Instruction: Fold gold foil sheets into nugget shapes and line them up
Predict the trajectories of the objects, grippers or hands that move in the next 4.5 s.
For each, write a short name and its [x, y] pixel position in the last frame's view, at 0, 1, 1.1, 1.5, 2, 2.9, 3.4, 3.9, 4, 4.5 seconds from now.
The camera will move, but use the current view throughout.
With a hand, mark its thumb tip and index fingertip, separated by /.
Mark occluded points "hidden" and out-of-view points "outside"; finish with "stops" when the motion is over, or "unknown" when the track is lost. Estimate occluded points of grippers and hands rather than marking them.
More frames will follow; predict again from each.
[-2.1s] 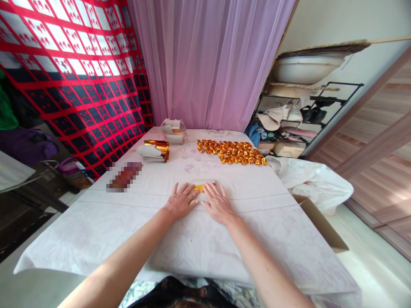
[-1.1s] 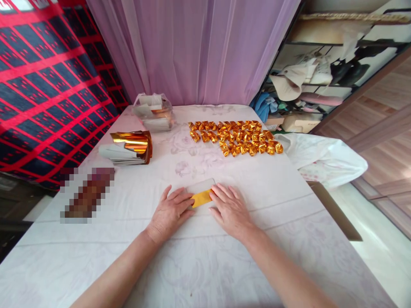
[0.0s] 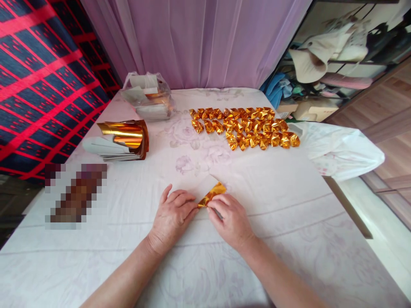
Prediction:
left hand: [196, 206]/[197, 207] [202, 222]/[208, 210] [203, 226]/[207, 210] [205, 226]/[205, 209] [205, 226]/[205, 209] [207, 227]/[205, 207] [206, 227]/[205, 207] [209, 226]/[206, 207] [209, 226]/[207, 207] [204, 226]/[202, 208]

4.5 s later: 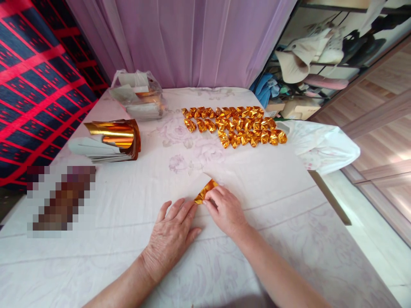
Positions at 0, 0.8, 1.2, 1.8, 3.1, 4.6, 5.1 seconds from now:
gold foil sheet with white backing: [204, 191] [203, 190] [203, 191] [204, 190] [202, 187] [197, 197] [197, 196]
left hand: [199, 223]/[197, 206] [203, 223]/[200, 205] [194, 223]/[192, 207] [205, 222]/[201, 204] [196, 193]/[192, 195] [192, 199]/[192, 194] [191, 197]/[191, 194]
right hand: [207, 199]/[206, 202] [206, 199]/[206, 202] [206, 199]/[206, 202] [206, 199]/[206, 202] [212, 199]/[203, 191] [205, 208]/[201, 209] [206, 203]/[206, 207]

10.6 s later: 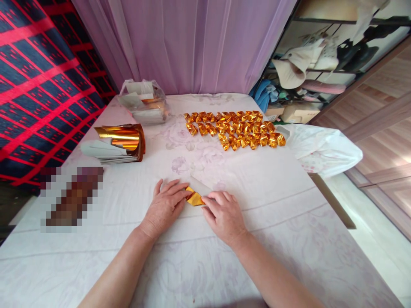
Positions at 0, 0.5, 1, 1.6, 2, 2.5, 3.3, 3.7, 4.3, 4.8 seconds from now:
left hand: [183, 198]/[192, 194] [187, 205]/[192, 196] [192, 203]/[192, 198] [191, 202]/[192, 203] [191, 201]/[189, 204] [191, 199]/[186, 204] [190, 198]/[183, 203] [190, 199]/[182, 205] [190, 200]/[182, 206] [185, 201]/[182, 203]
right hand: [205, 206]/[201, 200] [206, 206]/[203, 199] [206, 205]/[203, 199] [209, 201]/[206, 202] [210, 198]/[209, 201] [209, 197]/[212, 202] stops

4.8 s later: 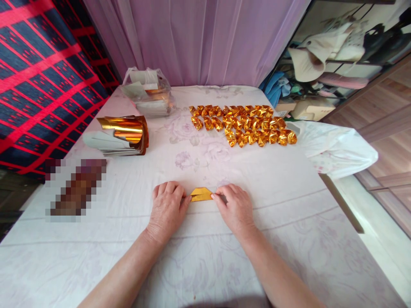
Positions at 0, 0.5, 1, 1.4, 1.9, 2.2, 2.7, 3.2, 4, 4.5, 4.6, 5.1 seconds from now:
left hand: [188, 196]/[184, 199] [188, 196]/[194, 192] [188, 195]/[194, 190] [187, 196]/[194, 190] [207, 205]/[210, 191] [198, 209]/[200, 192] [195, 215]/[198, 198] [196, 218]/[198, 199] [199, 216]/[198, 200] [194, 202]/[195, 193] [194, 201]/[194, 190] [189, 196]/[198, 194]
right hand: [215, 192]/[217, 196] [212, 197]/[208, 193] [209, 213]/[206, 192] [211, 211]/[210, 191] [210, 210]/[210, 191] [210, 209]/[210, 191] [212, 205]/[211, 187] [198, 202]/[193, 189] [217, 213]/[212, 195] [217, 204]/[213, 191] [216, 204]/[213, 190] [228, 207]/[213, 196]

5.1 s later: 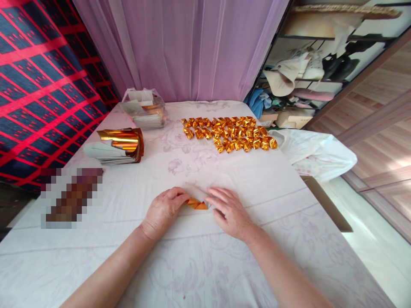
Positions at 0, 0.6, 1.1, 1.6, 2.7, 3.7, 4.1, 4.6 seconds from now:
gold foil sheet with white backing: [196, 203] [193, 198] [190, 197] [187, 200] stops
left hand: [181, 199]/[190, 198] [194, 223]/[199, 207] [188, 218]/[193, 209] [184, 215]/[188, 212] [183, 216]/[188, 216] [181, 220]/[187, 222] [179, 220]/[191, 216] [180, 219]/[193, 214]
right hand: [217, 208]/[203, 199] [211, 208]/[200, 203] [204, 211]/[196, 207] [195, 211]/[195, 214] [190, 206]/[191, 208] [189, 207]/[190, 208] [189, 206]/[191, 209] [190, 206]/[194, 207]

